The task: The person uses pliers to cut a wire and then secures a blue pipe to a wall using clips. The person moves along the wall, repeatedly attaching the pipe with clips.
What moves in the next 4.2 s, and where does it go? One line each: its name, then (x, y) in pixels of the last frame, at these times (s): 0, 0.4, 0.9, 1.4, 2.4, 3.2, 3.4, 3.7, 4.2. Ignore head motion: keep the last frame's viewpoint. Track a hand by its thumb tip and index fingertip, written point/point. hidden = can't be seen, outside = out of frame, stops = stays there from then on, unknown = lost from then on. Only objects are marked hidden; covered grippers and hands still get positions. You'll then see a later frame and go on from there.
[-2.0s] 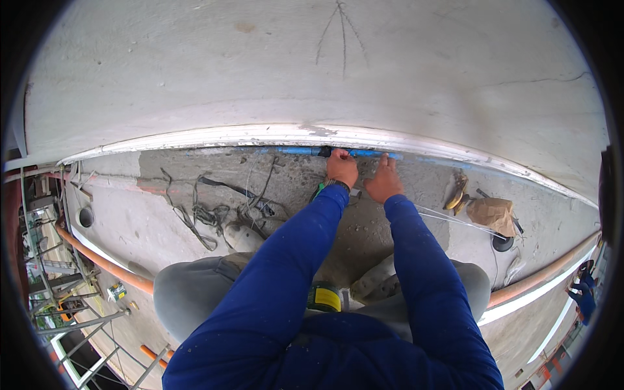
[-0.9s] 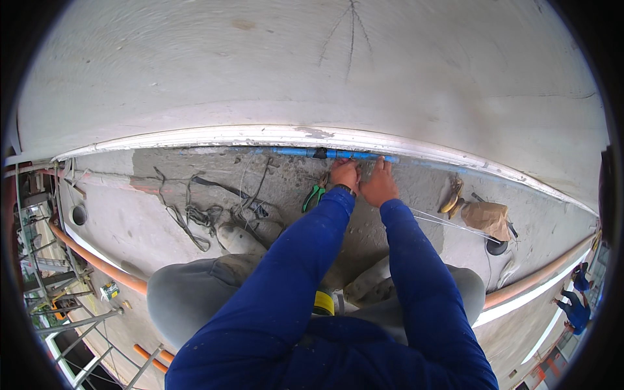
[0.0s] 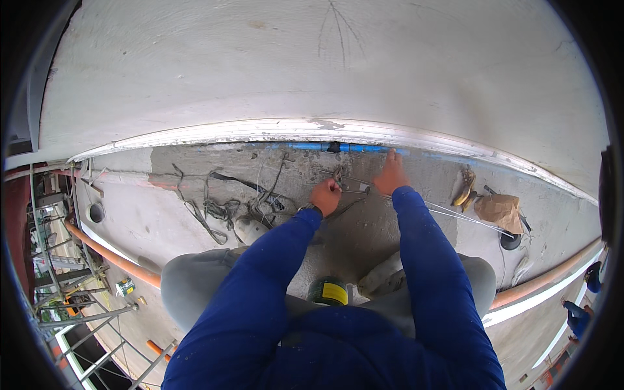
green-handled pliers: (337, 179) (337, 179) (337, 179) (333, 181) (326, 183) (333, 192) (324, 182) (321, 174) (322, 176)
left hand: (337, 188)/(335, 188) (285, 178)/(280, 170) (316, 183)/(313, 180) (336, 152)/(337, 153) (328, 188)/(321, 183) (325, 196)/(324, 194) (319, 190)/(318, 185) (315, 183)/(314, 178) (320, 186)/(321, 181)

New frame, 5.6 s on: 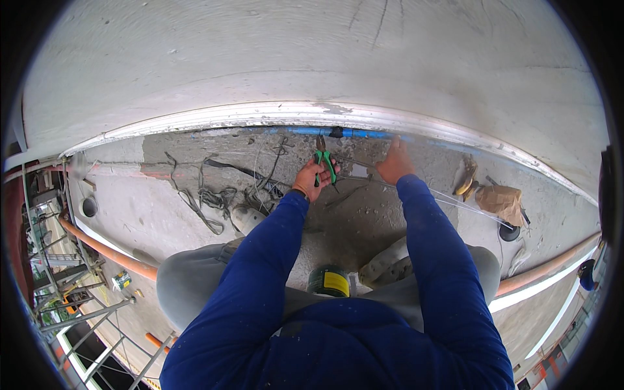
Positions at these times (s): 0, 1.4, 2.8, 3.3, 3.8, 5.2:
left hand: (322, 167)/(327, 157) (326, 162)/(333, 158) (325, 174)/(325, 168) (331, 168)/(337, 158) (327, 167)/(338, 159) (335, 150)/(340, 155)

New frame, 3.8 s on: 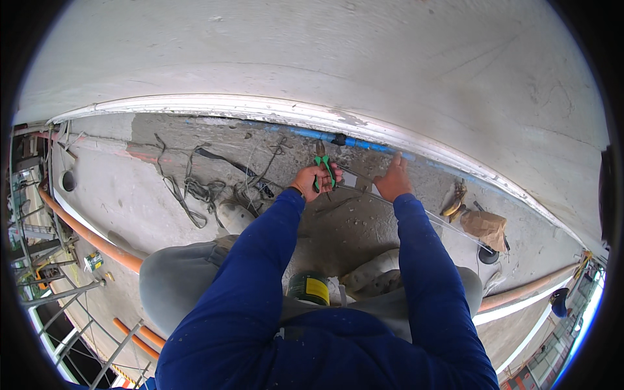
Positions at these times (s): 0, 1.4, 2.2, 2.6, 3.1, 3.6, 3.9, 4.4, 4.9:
left hand: (323, 173)/(334, 166) (333, 157)/(337, 162) (325, 172)/(324, 169) stops

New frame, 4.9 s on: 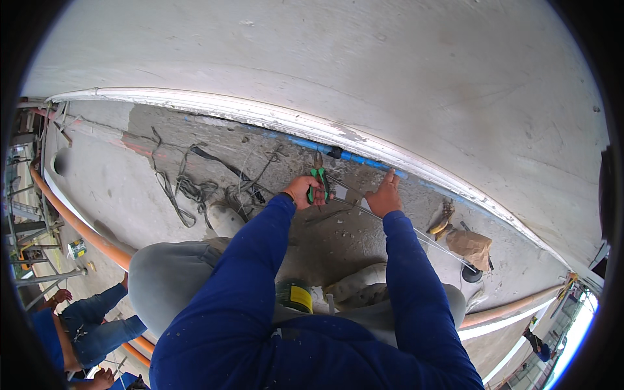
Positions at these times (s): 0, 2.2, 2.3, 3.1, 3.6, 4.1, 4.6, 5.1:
green-handled pliers: (318, 175) hidden hidden (306, 184) (309, 185) (320, 183) (306, 175) (296, 170)
left hand: (316, 183)/(320, 185) (310, 155)/(310, 154) (311, 155)/(311, 154) (296, 170)/(296, 165) (299, 189)/(295, 181) (311, 194)/(313, 185) (301, 185)/(299, 179) (293, 181)/(291, 173)

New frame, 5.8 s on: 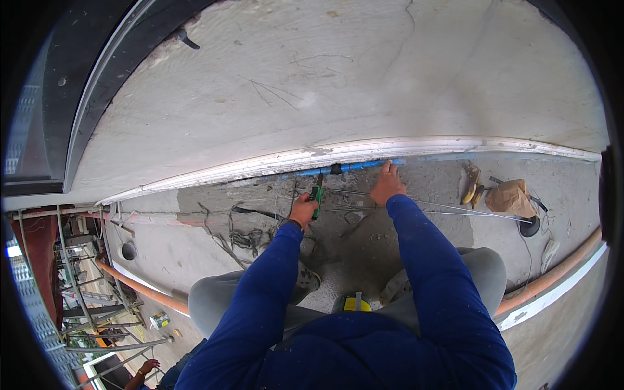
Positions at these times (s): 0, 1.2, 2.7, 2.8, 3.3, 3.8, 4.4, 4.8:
green-handled pliers: (317, 193) (321, 193) (330, 193) (330, 193) (325, 191) (325, 191) (318, 186) (318, 191)
left hand: (317, 204)/(314, 201) (334, 207)/(314, 198) (333, 194)/(340, 189) (332, 193)/(339, 189) (327, 202)/(322, 196) (331, 198)/(319, 198) (320, 195)/(308, 185) (325, 200)/(310, 193)

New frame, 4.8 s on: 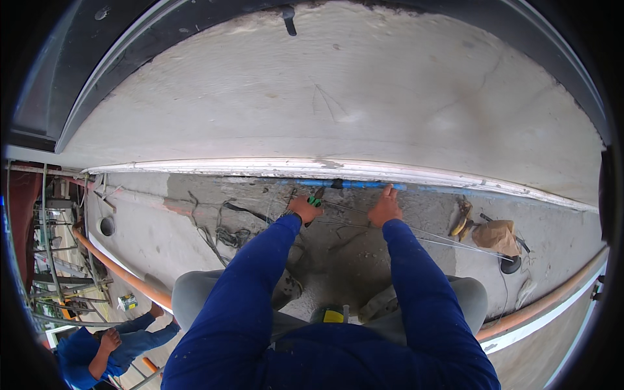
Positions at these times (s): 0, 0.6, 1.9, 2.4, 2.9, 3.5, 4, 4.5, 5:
left hand: (322, 212)/(306, 202) (323, 214)/(310, 205) (312, 213)/(310, 196) (323, 214)/(320, 205) (324, 207)/(331, 204) stops

